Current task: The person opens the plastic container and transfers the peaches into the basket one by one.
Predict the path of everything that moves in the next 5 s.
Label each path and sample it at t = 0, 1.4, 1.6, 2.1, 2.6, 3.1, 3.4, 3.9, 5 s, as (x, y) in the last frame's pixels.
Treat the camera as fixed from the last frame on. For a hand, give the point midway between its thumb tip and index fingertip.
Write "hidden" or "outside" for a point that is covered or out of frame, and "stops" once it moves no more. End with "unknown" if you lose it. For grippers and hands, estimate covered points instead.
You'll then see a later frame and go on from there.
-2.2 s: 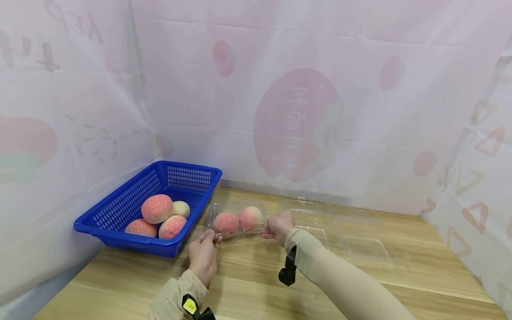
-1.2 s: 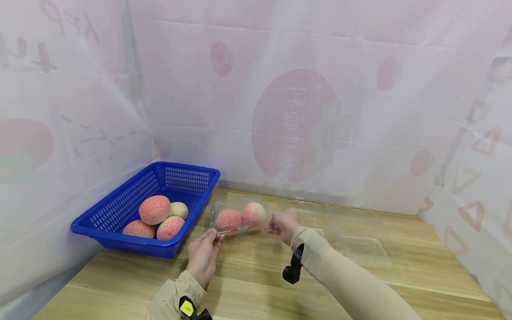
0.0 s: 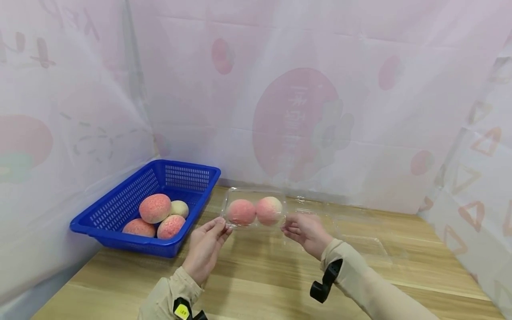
clear plastic clamshell container: (254, 210) (284, 262) stops
pink peach: (242, 212) (267, 264) (268, 266) (266, 268) (267, 267) (266, 269) (267, 268) (271, 269) (271, 269)
pink and cream peach: (269, 211) (300, 264) stops
left hand: (219, 220) (242, 271) (244, 273) (244, 274) (243, 276) (243, 277) (242, 270) (262, 261) (279, 269)
right hand: (278, 221) (315, 285) (316, 289) (311, 285) (310, 283) (310, 284) (309, 284) (308, 266) (299, 273)

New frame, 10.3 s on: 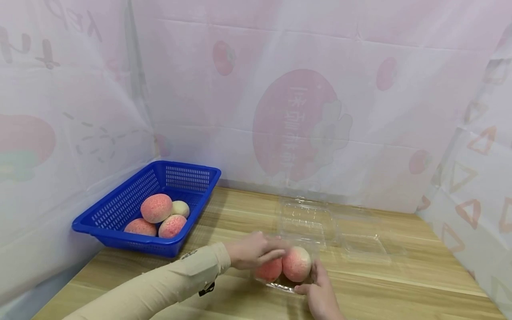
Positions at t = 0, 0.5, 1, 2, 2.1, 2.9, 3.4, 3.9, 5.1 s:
left hand: (283, 253) (283, 238) (279, 207) (266, 249) (267, 251) (264, 270) stops

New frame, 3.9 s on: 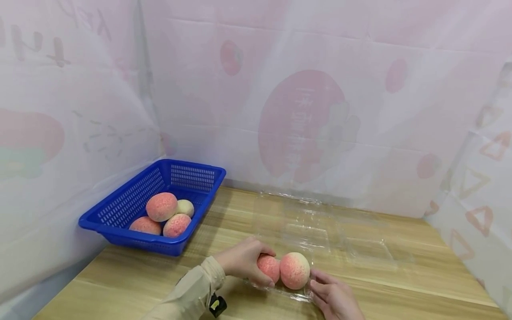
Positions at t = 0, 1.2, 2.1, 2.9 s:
pink peach: (267, 269) (268, 269) (270, 255) (270, 249)
left hand: (267, 273) (268, 274) (273, 254) (273, 249)

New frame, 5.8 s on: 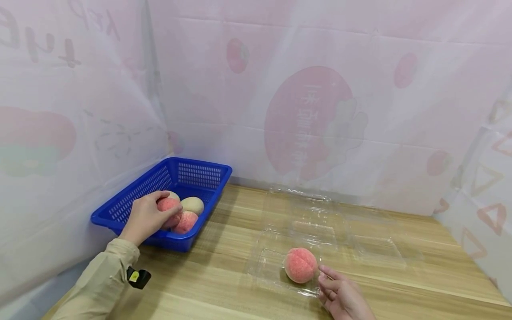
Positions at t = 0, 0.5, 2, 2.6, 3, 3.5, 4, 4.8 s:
left hand: (170, 199) (173, 196) (239, 210) (272, 234) (287, 248) (294, 253) (295, 259) (295, 267)

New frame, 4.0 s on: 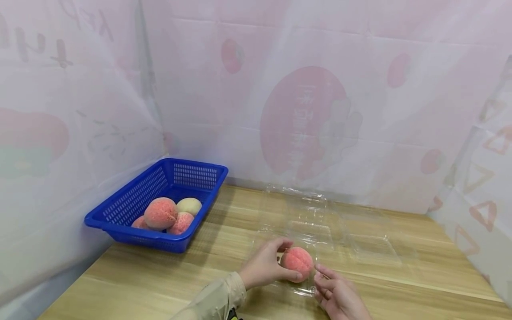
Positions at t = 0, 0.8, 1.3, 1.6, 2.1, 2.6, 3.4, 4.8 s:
pink and cream peach: (297, 264) (297, 268) (297, 268) (297, 268) (297, 268) (298, 268) (302, 263) (257, 215)
left hand: (291, 258) (292, 266) (293, 267) (293, 267) (294, 268) (295, 268) (300, 263) (253, 213)

